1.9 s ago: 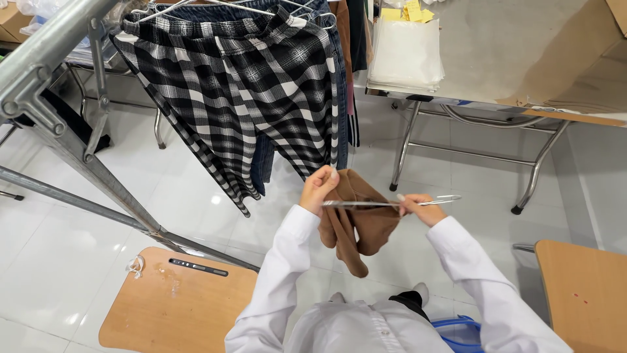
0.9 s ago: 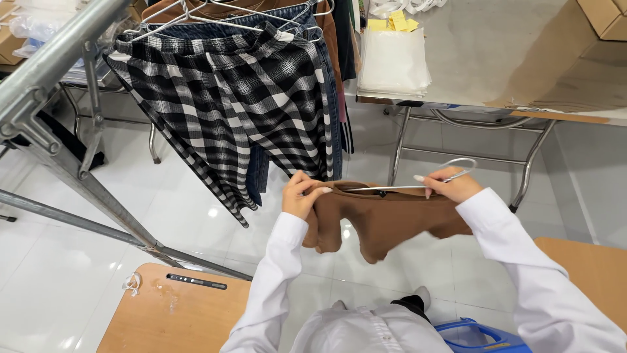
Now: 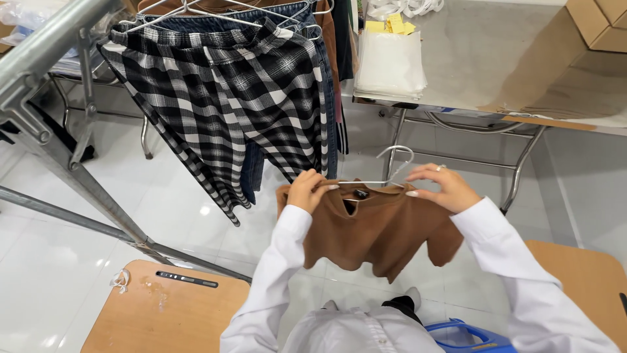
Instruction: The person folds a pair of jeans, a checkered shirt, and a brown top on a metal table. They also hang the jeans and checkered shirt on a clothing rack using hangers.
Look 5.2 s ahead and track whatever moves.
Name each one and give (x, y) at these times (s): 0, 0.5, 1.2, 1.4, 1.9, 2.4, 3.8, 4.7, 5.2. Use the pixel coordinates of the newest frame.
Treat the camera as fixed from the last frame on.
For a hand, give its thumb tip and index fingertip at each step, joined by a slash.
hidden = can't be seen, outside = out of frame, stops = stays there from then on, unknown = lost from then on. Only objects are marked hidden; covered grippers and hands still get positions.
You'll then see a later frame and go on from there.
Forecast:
brown T-shirt: (374, 229) (356, 220) (350, 226) (352, 228) (354, 227) (353, 222) (353, 223) (354, 232) (292, 195)
white wire hanger: (380, 183) (373, 186) (374, 195) (372, 194) (363, 186) (356, 185) (366, 189) (344, 175) (278, 118)
left hand: (332, 187)/(324, 185) (324, 189)/(316, 188) (324, 194)/(318, 192) (323, 194)/(317, 192) (317, 196)/(309, 194) (308, 195)/(303, 192) (321, 203)/(315, 203) (289, 195)/(281, 185) (219, 164)/(210, 153)
right hand: (411, 195)/(406, 179) (411, 191)/(412, 193) (403, 208)/(404, 201) (403, 205)/(405, 198) (426, 196)/(430, 189) (433, 207)/(433, 197) (424, 181)/(428, 172) (409, 189)/(413, 200) (361, 139)/(365, 149)

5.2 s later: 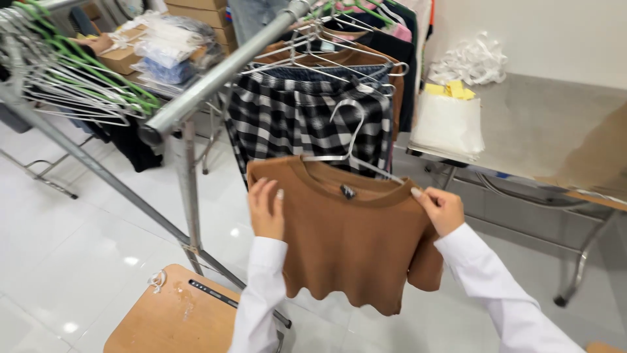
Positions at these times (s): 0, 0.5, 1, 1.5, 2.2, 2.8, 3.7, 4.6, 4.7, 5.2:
brown T-shirt: (345, 235) (290, 167) (302, 155) (302, 155) (302, 155) hidden hidden hidden hidden hidden
white wire hanger: (348, 163) (286, 86) (279, 95) (279, 95) hidden hidden hidden hidden hidden hidden
left hand: (280, 193)/(275, 182) (304, 189)/(307, 187) (319, 187)/(323, 186) (388, 194)/(392, 194) (485, 179)/(487, 184) (522, 122)/(520, 124) (501, 139)/(497, 128) (499, 137)/(490, 130) stops
right hand: (417, 193)/(419, 204) (353, 121)/(357, 135) (383, 146)/(387, 136) (517, 213)/(515, 208) outside outside (598, 159)/(603, 162) (601, 158)/(609, 152) stops

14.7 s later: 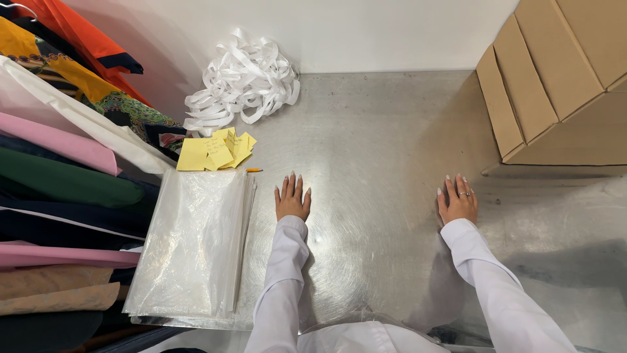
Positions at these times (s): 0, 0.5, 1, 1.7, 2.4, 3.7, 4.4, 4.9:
left hand: (311, 190)/(302, 176) (311, 190)/(301, 176) (311, 190)/(302, 176) (311, 190)/(302, 176) (312, 188)/(304, 175) outside outside outside
right hand: (439, 192)/(446, 178) (439, 193)/(446, 177) (439, 192)/(446, 178) (441, 193)/(447, 178) (441, 195)/(447, 181) outside outside outside

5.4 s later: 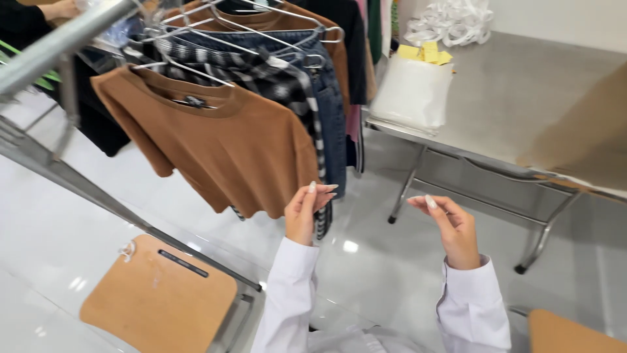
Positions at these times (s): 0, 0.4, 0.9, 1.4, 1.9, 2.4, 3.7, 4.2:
brown T-shirt: (218, 145) (218, 145) (218, 145) (219, 157) (220, 158) (237, 162) (296, 209) (301, 200)
left hand: (312, 186)/(326, 188) (271, 157)/(283, 156) (262, 126)/(258, 108) (293, 134)/(273, 143) (290, 146)/(270, 160) (316, 168)/(311, 175) (277, 145)/(266, 150) (294, 155)/(284, 161)
right hand: (429, 201)/(417, 200) (325, 162)/(319, 159) (309, 138)/(312, 124) (303, 160)/(303, 161) (307, 172)/(307, 174) (343, 178)/(341, 178) (319, 162)/(319, 167) (334, 169)/(333, 176)

